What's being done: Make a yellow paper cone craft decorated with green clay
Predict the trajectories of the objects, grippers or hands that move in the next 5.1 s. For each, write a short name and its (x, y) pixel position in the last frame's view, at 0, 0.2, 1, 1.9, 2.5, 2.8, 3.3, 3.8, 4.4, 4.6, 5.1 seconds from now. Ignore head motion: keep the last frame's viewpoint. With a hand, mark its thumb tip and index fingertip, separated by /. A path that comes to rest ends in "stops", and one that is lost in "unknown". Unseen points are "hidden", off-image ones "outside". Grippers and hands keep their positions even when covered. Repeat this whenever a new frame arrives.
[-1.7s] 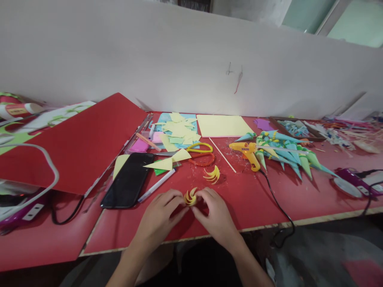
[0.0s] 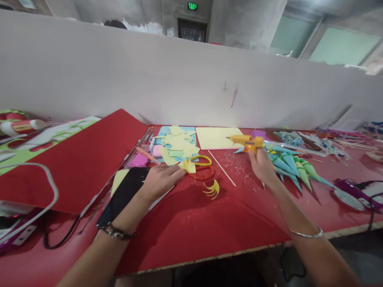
yellow hot glue gun: (248, 142) (243, 133) (221, 164) (221, 164) (221, 164) (221, 163) (222, 162) (222, 160) (223, 158) stops
right hand: (250, 152)/(249, 148) (237, 144)/(238, 144) (220, 176)/(223, 173) (221, 176)/(222, 173) (222, 176)/(222, 173) (223, 176)/(224, 173) (223, 174)/(227, 173) (224, 173)/(227, 172) (225, 170)/(229, 171) stops

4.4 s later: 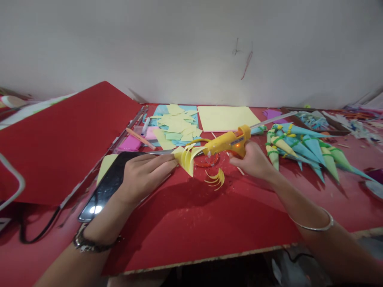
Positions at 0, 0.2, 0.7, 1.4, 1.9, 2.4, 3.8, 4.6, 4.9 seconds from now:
yellow hot glue gun: (230, 142) (230, 141) (230, 140) (252, 130) (231, 144) (230, 146) (260, 144) (264, 147) (264, 147)
left hand: (172, 167)/(174, 167) (172, 167)/(174, 167) (171, 167)/(176, 166) (174, 163)/(175, 164) (175, 163)/(176, 164) (176, 165)/(177, 166) (176, 162)/(176, 166) (180, 165)/(178, 170) (182, 167)/(179, 171)
right hand: (231, 157)/(236, 157) (232, 156)/(236, 156) (231, 155)/(238, 156) (240, 145)/(249, 143) (228, 161)/(235, 162) (230, 162)/(236, 162) (260, 150)/(261, 147) (238, 176)/(244, 180) (224, 181)/(227, 179)

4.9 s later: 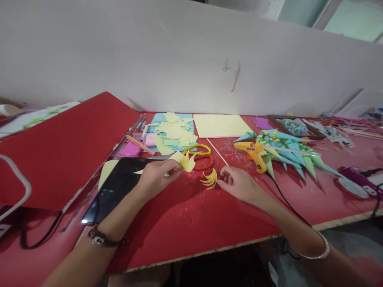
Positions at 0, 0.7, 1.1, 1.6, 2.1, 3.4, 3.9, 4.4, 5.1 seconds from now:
yellow paper petal cluster: (188, 163) (191, 167) (197, 183) (199, 186) (199, 186) (201, 185) (202, 185) (204, 183) (206, 180)
yellow paper petal cluster: (211, 179) (213, 176) (210, 183) (207, 190) (207, 191) (207, 182) (208, 183) (208, 182) (205, 191)
left hand: (181, 169)/(179, 174) (184, 176)/(181, 180) (192, 189)/(188, 192) (193, 190)/(191, 193) (194, 190)/(190, 193) (196, 189)/(201, 191) (198, 189)/(201, 190) unknown
right hand: (219, 182)/(222, 180) (217, 170)/(216, 172) (212, 176)/(212, 178) (210, 182)/(210, 184) (210, 184)/(209, 187) (210, 187)/(210, 191) (210, 186)/(212, 192) (209, 186)/(211, 192) (211, 184)/(210, 186)

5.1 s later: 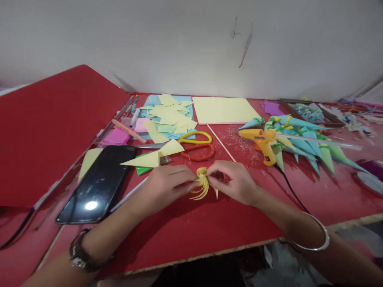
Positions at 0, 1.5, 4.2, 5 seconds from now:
yellow paper petal cluster: (203, 175) (202, 179) (202, 187) (207, 166)
yellow paper petal cluster: (201, 188) (199, 192) (205, 170) (200, 177)
left hand: (196, 184)/(194, 186) (195, 187)/(188, 192) (199, 189)/(193, 182) (173, 155)/(172, 137)
right hand: (208, 179)/(208, 181) (204, 186)/(202, 189) (210, 181)/(207, 182) (211, 172)/(210, 175)

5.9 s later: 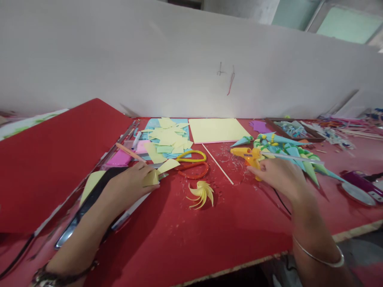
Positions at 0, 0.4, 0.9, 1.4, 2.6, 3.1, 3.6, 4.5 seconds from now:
yellow hot glue gun: (250, 155) (251, 152) (232, 151) (219, 165) (218, 167) (211, 172) stops
yellow paper cone: (152, 175) (153, 173) (167, 184) (175, 174) (172, 181) (169, 184) (166, 185) (166, 185)
right hand: (250, 166)/(265, 175) (253, 163)/(257, 161) (230, 164)/(234, 162) (212, 180)/(221, 170) (217, 185)/(220, 178) (212, 189)/(217, 183) (213, 190)/(217, 187) (217, 187)/(216, 183)

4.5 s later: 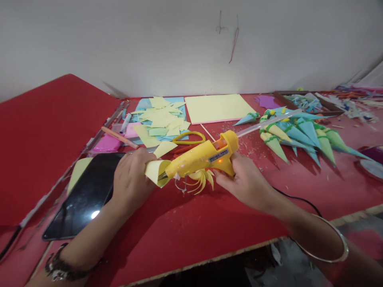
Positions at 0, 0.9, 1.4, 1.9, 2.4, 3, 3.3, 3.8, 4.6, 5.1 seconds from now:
yellow hot glue gun: (205, 157) (207, 156) (209, 155) (210, 154) (211, 153) (213, 154) (212, 156) (212, 157) (208, 160) (209, 159)
yellow paper cone: (156, 171) (158, 170) (159, 170) (160, 170) (163, 169) (165, 169) (167, 169) (166, 168) (167, 170) (168, 172)
left hand: (161, 161)/(155, 170) (159, 161)/(158, 165) (156, 162)/(159, 165) (156, 163)/(161, 164) (160, 162)/(161, 164) (160, 164)/(162, 166) (163, 164)/(162, 166) (161, 166)/(162, 167) (164, 169)/(161, 165) (163, 171)/(166, 168)
right hand: (215, 171)/(214, 167) (220, 169)/(217, 164) (225, 165)/(219, 159) (226, 164)/(218, 147) (228, 163)/(221, 151) (230, 159)/(225, 154) (227, 160)/(225, 152) (217, 166)/(223, 151) (220, 166)/(217, 156) (222, 161)/(220, 154)

